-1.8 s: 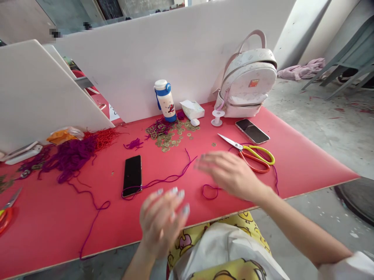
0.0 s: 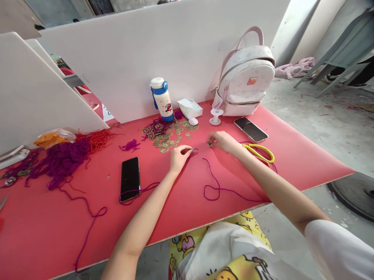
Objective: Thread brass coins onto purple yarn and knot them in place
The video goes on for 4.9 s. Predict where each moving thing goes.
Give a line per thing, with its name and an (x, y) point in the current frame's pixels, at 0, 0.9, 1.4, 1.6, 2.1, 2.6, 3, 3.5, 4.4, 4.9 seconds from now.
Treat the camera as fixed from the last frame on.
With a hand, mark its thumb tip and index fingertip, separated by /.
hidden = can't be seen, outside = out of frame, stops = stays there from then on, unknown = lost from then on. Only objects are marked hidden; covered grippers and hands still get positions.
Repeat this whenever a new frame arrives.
purple yarn strand: (153, 185) (154, 188) (151, 188) (151, 187) (151, 187) (153, 187) (154, 186) (153, 186) (151, 186) (174, 175)
brass coin: (210, 145) (207, 144) (207, 145) (207, 146) (203, 148) (200, 150) (199, 151) (196, 151) (190, 159) (191, 160)
left hand: (193, 150)/(194, 150) (192, 150)/(193, 150) (192, 149)/(193, 149) (192, 149)/(193, 149) (193, 149)/(194, 150) (194, 151)/(192, 154) (194, 152)/(194, 155) (193, 150)/(193, 150) (188, 146)/(190, 146) (191, 158)/(192, 156)
right hand: (214, 145)/(209, 144) (209, 143)/(207, 141) (208, 143)/(206, 141) (208, 144)/(206, 142) (203, 146)/(201, 148) (198, 148)/(199, 149) (199, 149)/(199, 149) (196, 150)/(195, 147) stops

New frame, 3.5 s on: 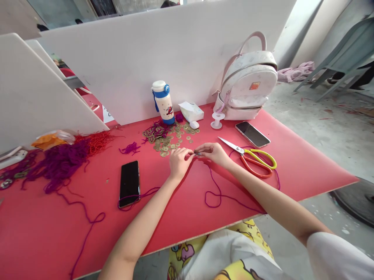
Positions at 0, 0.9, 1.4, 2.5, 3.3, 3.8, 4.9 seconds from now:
purple yarn strand: (152, 190) (151, 190) (174, 180) (176, 181) (180, 160) (177, 164) (180, 129)
brass coin: (197, 155) (191, 163) (192, 164) (186, 164) (177, 159) (140, 135) (127, 133)
left hand: (194, 155)/(194, 154) (189, 151)/(191, 151) (192, 162)/(193, 160) (183, 158)/(185, 160) (176, 155)/(176, 154) (143, 136)/(139, 135) (128, 134)/(127, 129)
right hand: (198, 155)/(196, 152) (199, 155)/(192, 153) (198, 153)/(195, 153) (192, 156)/(191, 157) (204, 145)/(203, 146) (221, 129)/(223, 132) (234, 126)/(236, 129)

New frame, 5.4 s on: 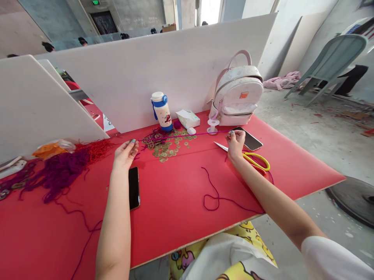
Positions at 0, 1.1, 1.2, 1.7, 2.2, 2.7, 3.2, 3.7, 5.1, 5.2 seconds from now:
purple yarn strand: (182, 135) (192, 147) (192, 147) (189, 155) (194, 147) (172, 165) (169, 168) (167, 161) (171, 172) (172, 175)
brass coin: (134, 142) (188, 161) (188, 161) (183, 154) (188, 155) (139, 181) (129, 186) (147, 178) (176, 187) (177, 190)
left hand: (136, 140)/(133, 141) (192, 160)/(189, 159) (191, 160)/(189, 159) (188, 155)/(184, 153) (191, 153)/(186, 152) (142, 180)/(136, 181) (130, 186)/(125, 185) (146, 178)/(144, 176) (175, 187)/(177, 188) (176, 189)/(178, 191)
right hand: (232, 130)/(234, 133) (191, 161)/(189, 163) (191, 161)/(189, 163) (195, 157)/(193, 158) (191, 160)/(192, 163) (201, 152)/(201, 157) (208, 150)/(207, 153) (191, 152)/(187, 153) (171, 157)/(170, 155) (173, 158)/(171, 156)

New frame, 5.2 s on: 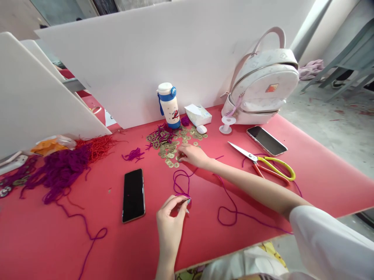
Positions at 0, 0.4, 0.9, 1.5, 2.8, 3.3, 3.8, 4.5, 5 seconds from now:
purple yarn strand: (182, 182) (185, 190) (189, 186) (192, 188) (198, 190) stops
brass coin: (188, 201) (194, 209) (196, 207) (185, 210) (206, 209) stops
brass coin: (177, 159) (186, 187) (199, 206) (210, 200) (210, 194) (208, 194) stops
left hand: (187, 200)/(189, 201) (195, 208)/(195, 205) (199, 210)/(198, 206) (184, 211)/(184, 210) (205, 208)/(208, 208) stops
right hand: (180, 159)/(179, 157) (188, 186)/(185, 188) (202, 204)/(196, 205) (212, 200)/(208, 198) (214, 193)/(206, 190) (214, 194)/(204, 189) stops

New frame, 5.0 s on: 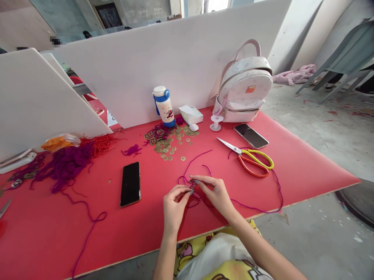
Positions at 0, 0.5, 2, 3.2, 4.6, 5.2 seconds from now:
purple yarn strand: (185, 177) (184, 177) (183, 190) (191, 173) (211, 186) (197, 194)
brass coin: (191, 191) (188, 190) (171, 200) (179, 197) (160, 192) (181, 191)
brass coin: (193, 182) (188, 186) (169, 199) (177, 195) (163, 188) (185, 189)
left hand: (190, 192)/(192, 192) (187, 190)/(189, 189) (172, 199)/(170, 190) (181, 195)/(180, 195) (162, 191)/(159, 189) (181, 193)/(178, 187)
right hand: (199, 182)/(190, 177) (196, 187)/(185, 185) (202, 178)/(201, 180) (209, 151)/(204, 153) (330, 156)/(354, 152) (194, 181)/(193, 183)

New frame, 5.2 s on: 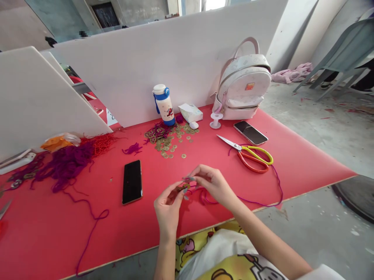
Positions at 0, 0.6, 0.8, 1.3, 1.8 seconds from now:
purple yarn strand: (199, 189) (198, 192) (199, 192) (197, 194) (208, 177)
brass coin: (182, 187) (180, 187) (179, 188) (182, 190) (170, 190)
brass coin: (186, 184) (186, 185) (186, 185) (185, 188) (175, 188)
left hand: (183, 189)/(180, 183) (184, 186)/(177, 182) (184, 186)/(177, 182) (188, 187)/(178, 181) (173, 190)/(167, 183)
right hand: (195, 176)/(194, 178) (190, 180)/(188, 184) (189, 182)/(187, 185) (186, 185)/(184, 188) (283, 140)/(280, 144)

